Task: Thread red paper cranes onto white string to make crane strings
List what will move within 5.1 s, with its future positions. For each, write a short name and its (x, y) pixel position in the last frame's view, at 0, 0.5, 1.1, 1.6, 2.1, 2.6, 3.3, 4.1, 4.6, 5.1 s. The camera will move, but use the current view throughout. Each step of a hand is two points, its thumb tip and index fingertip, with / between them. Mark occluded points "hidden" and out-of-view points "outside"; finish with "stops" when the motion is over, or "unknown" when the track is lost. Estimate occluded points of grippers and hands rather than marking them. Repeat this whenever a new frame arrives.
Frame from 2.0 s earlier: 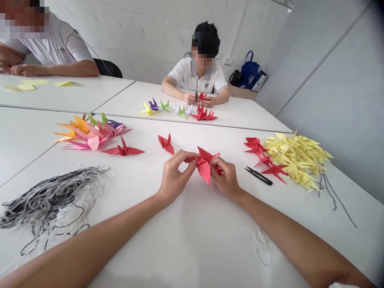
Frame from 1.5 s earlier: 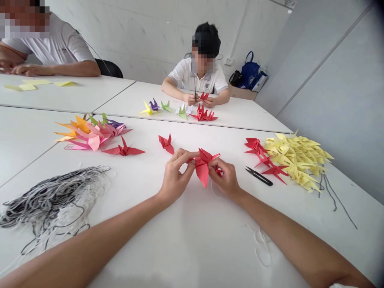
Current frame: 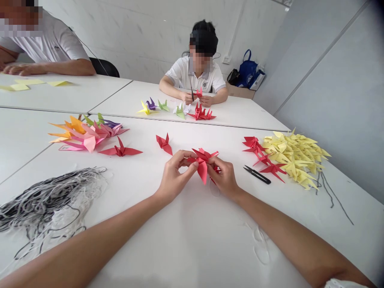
red paper crane: (202, 163) (202, 162) (194, 158) (195, 160) (199, 167) (197, 170) (197, 172) (201, 170) (202, 169) (204, 166)
needle with white string: (195, 160) (198, 163) (201, 166) (200, 164) hidden hidden (200, 165) hidden hidden hidden
left hand: (198, 164)/(198, 161) (196, 164)/(197, 162) (192, 158)/(192, 157) (191, 157)/(194, 158) (199, 165)/(202, 163) (197, 164)/(204, 163) (197, 164)/(205, 164) (203, 168)/(203, 165) (203, 168)/(204, 164) (199, 164)/(200, 164)
right hand: (206, 165)/(207, 172) (207, 164)/(207, 166) (205, 168)/(201, 173) (205, 168)/(200, 170) (206, 167)/(201, 172) (205, 168)/(200, 173) (204, 170)/(202, 177) (205, 168)/(201, 174) (206, 168)/(201, 174) (208, 165)/(205, 171)

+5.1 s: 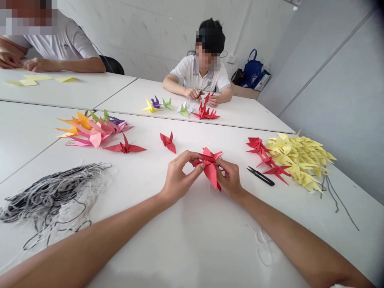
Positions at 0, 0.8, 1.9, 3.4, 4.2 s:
red paper crane: (208, 166) (209, 165) (207, 171) (198, 171) (202, 164)
needle with white string: hidden (202, 161) (196, 160) (162, 147) (219, 165)
left hand: (204, 163)/(205, 163) (201, 162)/(204, 161) (195, 156)/(195, 161) (153, 125)/(156, 134) (212, 183)/(210, 190)
right hand: (213, 164)/(209, 170) (212, 166)/(210, 167) (207, 171)/(205, 168) (203, 177)/(198, 166) (232, 153)/(224, 152)

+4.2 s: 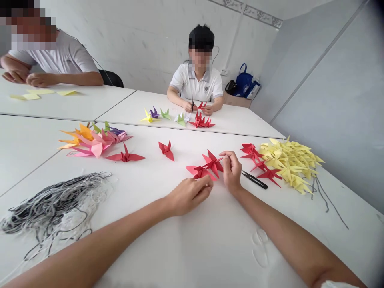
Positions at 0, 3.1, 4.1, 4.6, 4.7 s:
needle with white string: (215, 170) (189, 163) (190, 163) stops
left hand: (208, 187)/(207, 194) (191, 162)/(190, 168) stops

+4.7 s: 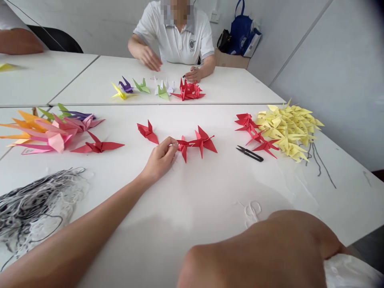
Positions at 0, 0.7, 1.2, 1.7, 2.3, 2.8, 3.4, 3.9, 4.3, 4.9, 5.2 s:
bunch of red paper cranes: (189, 91) (189, 91) (189, 91) (180, 93) (183, 104) (179, 126) (181, 131) (178, 138) stops
red paper crane: hidden hidden hidden hidden hidden (183, 64) (183, 64) (183, 64) (183, 64) (183, 64) (177, 103)
left hand: (177, 144)/(177, 151) (179, 150)/(175, 157) (186, 164)/(177, 173) (181, 163)/(172, 171) (181, 165)/(175, 171) (191, 164)/(184, 172) (207, 164)/(205, 170) (211, 170)/(210, 175) (213, 178)/(210, 182) stops

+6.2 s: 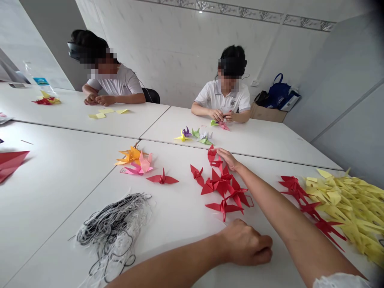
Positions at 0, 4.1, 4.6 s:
needle with white string: hidden (313, 207) (319, 222)
left hand: (268, 253)/(261, 248) (311, 184)/(301, 206) (314, 209)/(300, 215)

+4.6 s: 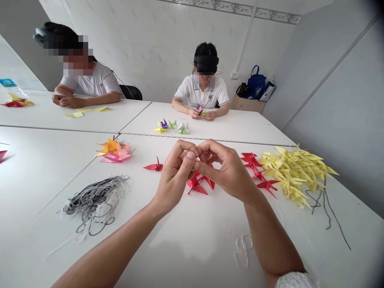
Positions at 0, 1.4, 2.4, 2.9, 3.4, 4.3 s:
red paper crane: (196, 184) hidden hidden hidden (201, 200) (216, 162)
needle with white string: (197, 158) hidden hidden hidden (207, 204) (203, 168)
left hand: (194, 152)/(195, 159) (195, 181)/(203, 174) (224, 189)/(228, 173) (229, 198)/(233, 188) (186, 184)/(189, 176) (182, 162)/(185, 162)
right hand: (193, 164)/(197, 162) (194, 191)/(193, 189) (289, 150)/(286, 155) (161, 246)/(151, 256) (211, 195)/(212, 199) (203, 174)/(205, 178)

